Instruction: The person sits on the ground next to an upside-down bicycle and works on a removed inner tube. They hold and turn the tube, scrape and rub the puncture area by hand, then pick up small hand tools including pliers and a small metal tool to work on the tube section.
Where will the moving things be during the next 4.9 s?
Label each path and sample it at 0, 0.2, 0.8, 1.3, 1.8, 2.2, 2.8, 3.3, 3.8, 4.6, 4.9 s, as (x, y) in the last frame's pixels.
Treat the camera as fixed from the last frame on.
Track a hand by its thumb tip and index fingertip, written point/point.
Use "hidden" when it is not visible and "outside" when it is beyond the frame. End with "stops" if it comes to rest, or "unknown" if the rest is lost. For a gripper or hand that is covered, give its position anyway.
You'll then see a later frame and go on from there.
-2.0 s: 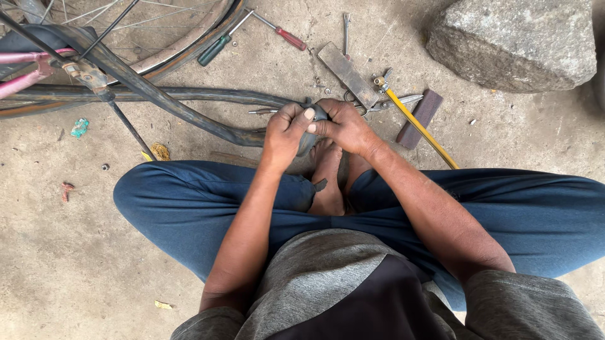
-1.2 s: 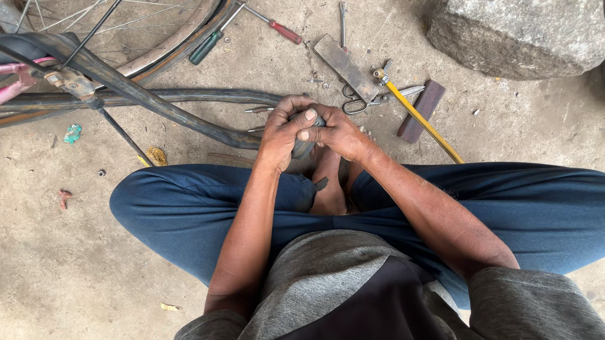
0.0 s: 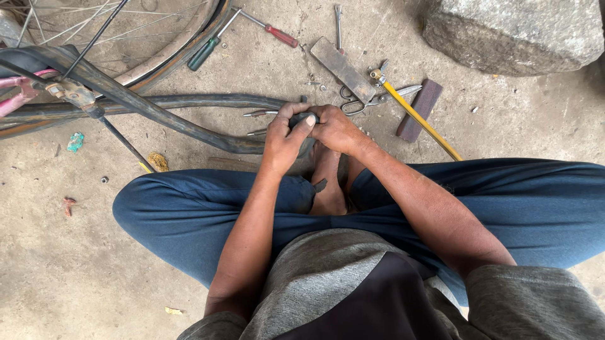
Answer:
black rubber inner tube: (301, 119) (255, 139) (255, 139) (257, 148) (303, 142) (320, 118) (309, 113) (311, 109) (307, 112) (308, 102) (298, 95)
left hand: (309, 121)/(306, 109) (306, 117)/(309, 109) (304, 112)/(308, 112) (306, 112)/(313, 107) (296, 113)/(295, 101) (327, 142)/(310, 105) (303, 119)/(309, 113) (318, 134)/(312, 127) (315, 128)/(318, 121) (299, 121)/(308, 126) (286, 113)/(291, 112)
right hand: (304, 130)/(303, 121) (304, 134)/(305, 118) (302, 136)/(310, 118) (306, 133)/(310, 118) (320, 99)/(302, 120) (334, 84)/(332, 75) (311, 110)/(318, 73) (306, 114)/(307, 89) (310, 106)/(305, 96) (303, 135)/(304, 124) (292, 130)/(290, 115)

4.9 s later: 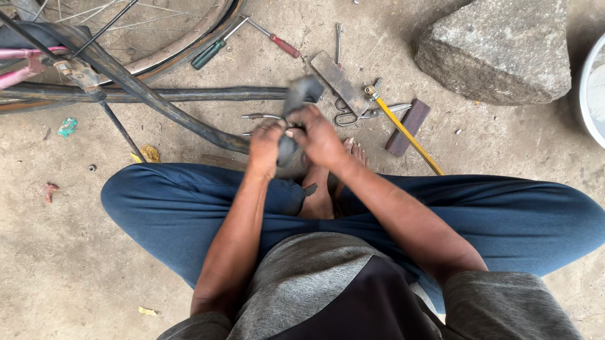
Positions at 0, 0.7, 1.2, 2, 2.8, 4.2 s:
black rubber inner tube: (297, 98) (236, 99) (270, 101) (307, 96) (309, 98) (265, 111)
left hand: (284, 115)/(289, 114) (225, 106)/(224, 91) (271, 116)/(260, 86) (310, 127)/(297, 91) (309, 130)/(295, 87) (245, 92)/(279, 98)
right hand: (288, 131)/(288, 117) (322, 94)/(319, 86) (328, 77)/(332, 80) (314, 124)/(317, 116) (317, 123)/(306, 115) (320, 101)/(321, 91)

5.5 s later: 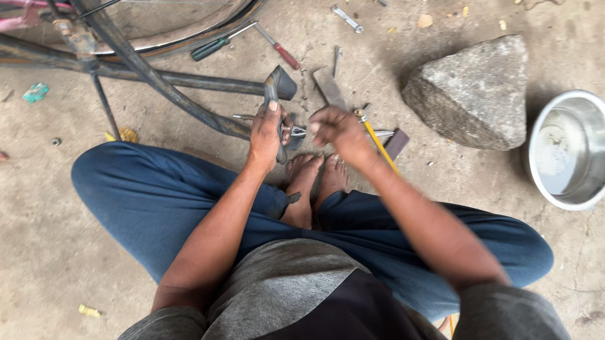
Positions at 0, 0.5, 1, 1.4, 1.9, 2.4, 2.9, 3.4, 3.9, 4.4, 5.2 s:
black rubber inner tube: (271, 93) (278, 99) (282, 100) stops
left hand: (276, 93)/(287, 107) (281, 104)/(291, 114) (287, 107)/(292, 118) (284, 107)/(293, 115) (274, 103)/(294, 117) (277, 104)/(294, 118) (285, 108)/(293, 116) stops
right hand: (311, 125)/(311, 121) (296, 138)/(294, 131) (299, 135)/(298, 135) (298, 139)/(295, 134) (300, 138)/(293, 133) (298, 141)/(300, 136) (305, 153)/(302, 140) (304, 152)/(299, 135) (303, 148)/(299, 138) (302, 149)/(298, 140) (295, 159)/(291, 149)

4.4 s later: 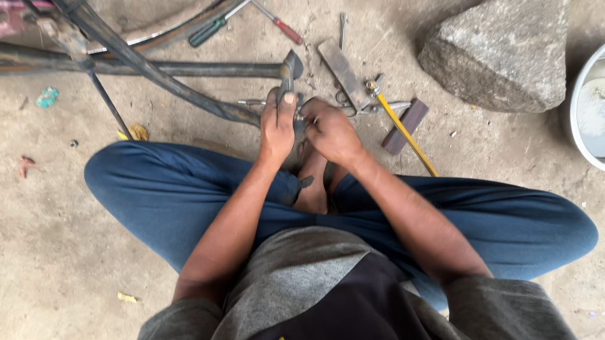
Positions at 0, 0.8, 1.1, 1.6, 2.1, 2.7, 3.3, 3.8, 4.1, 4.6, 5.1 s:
black rubber inner tube: (286, 80) (284, 82) (281, 85) (251, 99) (202, 111) (163, 135) (174, 139) (230, 134) (240, 116) (244, 104) (250, 100)
left hand: (290, 92)/(295, 96) (289, 93)/(294, 94) (286, 93)/(289, 92) (240, 89)/(265, 96) (169, 76)/(199, 79) (225, 172)/(221, 96) (171, 163)/(183, 104) (190, 113)/(240, 92) (214, 88)/(251, 81) (223, 78)/(255, 76) (227, 76)/(259, 71)
right hand: (310, 132)/(305, 122) (303, 142)/(299, 132) (295, 131)/(296, 122) (321, 100)/(312, 107) (517, 126)/(535, 111) (481, 159)/(499, 124) (354, 157)/(357, 132) (458, 131)/(469, 116) (413, 113)/(431, 85) (350, 45)/(366, 6) (355, 23)/outside

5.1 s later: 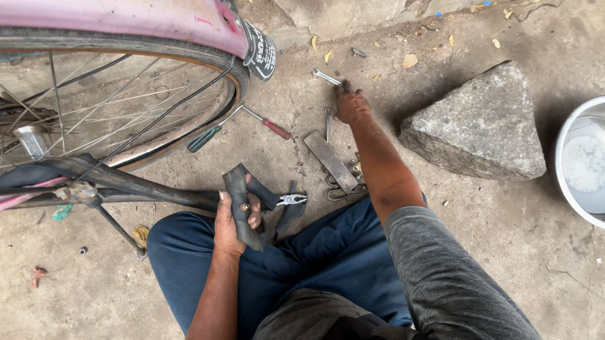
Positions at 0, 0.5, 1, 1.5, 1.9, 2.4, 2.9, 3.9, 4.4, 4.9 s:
black rubber inner tube: (241, 208) (245, 210) (259, 218) (285, 220) (297, 215) (307, 209) (280, 196) (289, 194) (310, 207) (294, 197)
small silver open-ended wrench: (328, 77) (352, 128) (332, 189) (315, 262) (319, 267) (327, 263) (308, 272) (315, 235) (327, 211) (331, 244)
left hand: (219, 192)/(249, 178) (227, 188)/(259, 185) (251, 206)/(265, 198) (294, 236)/(300, 214) (308, 231)/(313, 217) (317, 225)/(316, 203) (291, 203)/(292, 199) (298, 206)/(297, 196) (316, 225)/(314, 208) (304, 209)/(300, 199)
right hand: (335, 115)/(334, 78) (352, 138)/(357, 128) (334, 194)/(330, 189) (341, 245)/(329, 242) (349, 254)/(331, 249) (356, 252)/(337, 249) (303, 290)/(310, 260) (315, 247)/(314, 250) (331, 178)/(329, 185) (317, 276)/(312, 267)

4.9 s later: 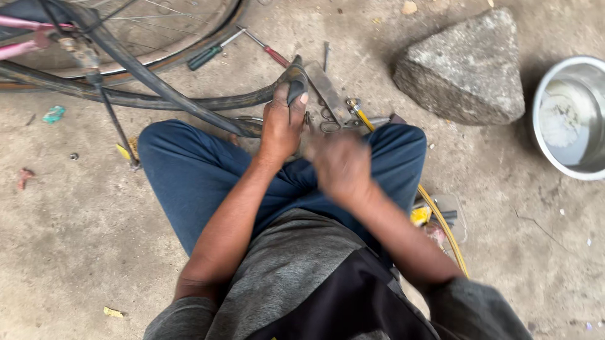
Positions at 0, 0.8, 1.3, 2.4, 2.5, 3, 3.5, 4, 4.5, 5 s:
black rubber inner tube: (296, 85) (285, 109) (277, 107) (297, 99) (296, 101) (299, 96) (305, 102) (294, 89) (299, 93) (296, 96)
small silver open-ended wrench: (327, 145) (330, 195) (390, 130) (312, 154) (310, 155) (320, 126) (319, 135) (321, 143) (321, 122) (315, 133)
left hand: (305, 96)/(301, 91) (284, 110)/(296, 94) (265, 100)/(293, 112) (307, 108)/(304, 110) (310, 114)/(299, 108) (308, 105)/(308, 114) (317, 111)/(310, 116) (298, 102)/(302, 99) (312, 101)/(314, 109) (307, 107)/(304, 91)
right hand: (314, 152)/(312, 136) (333, 162)/(322, 169) (375, 136)/(357, 132) (318, 142)/(315, 153) (318, 149)/(311, 162) (343, 129)/(331, 117) (336, 137)/(334, 126) (327, 142)/(318, 154) (343, 122)/(334, 110) (315, 135)/(316, 144)

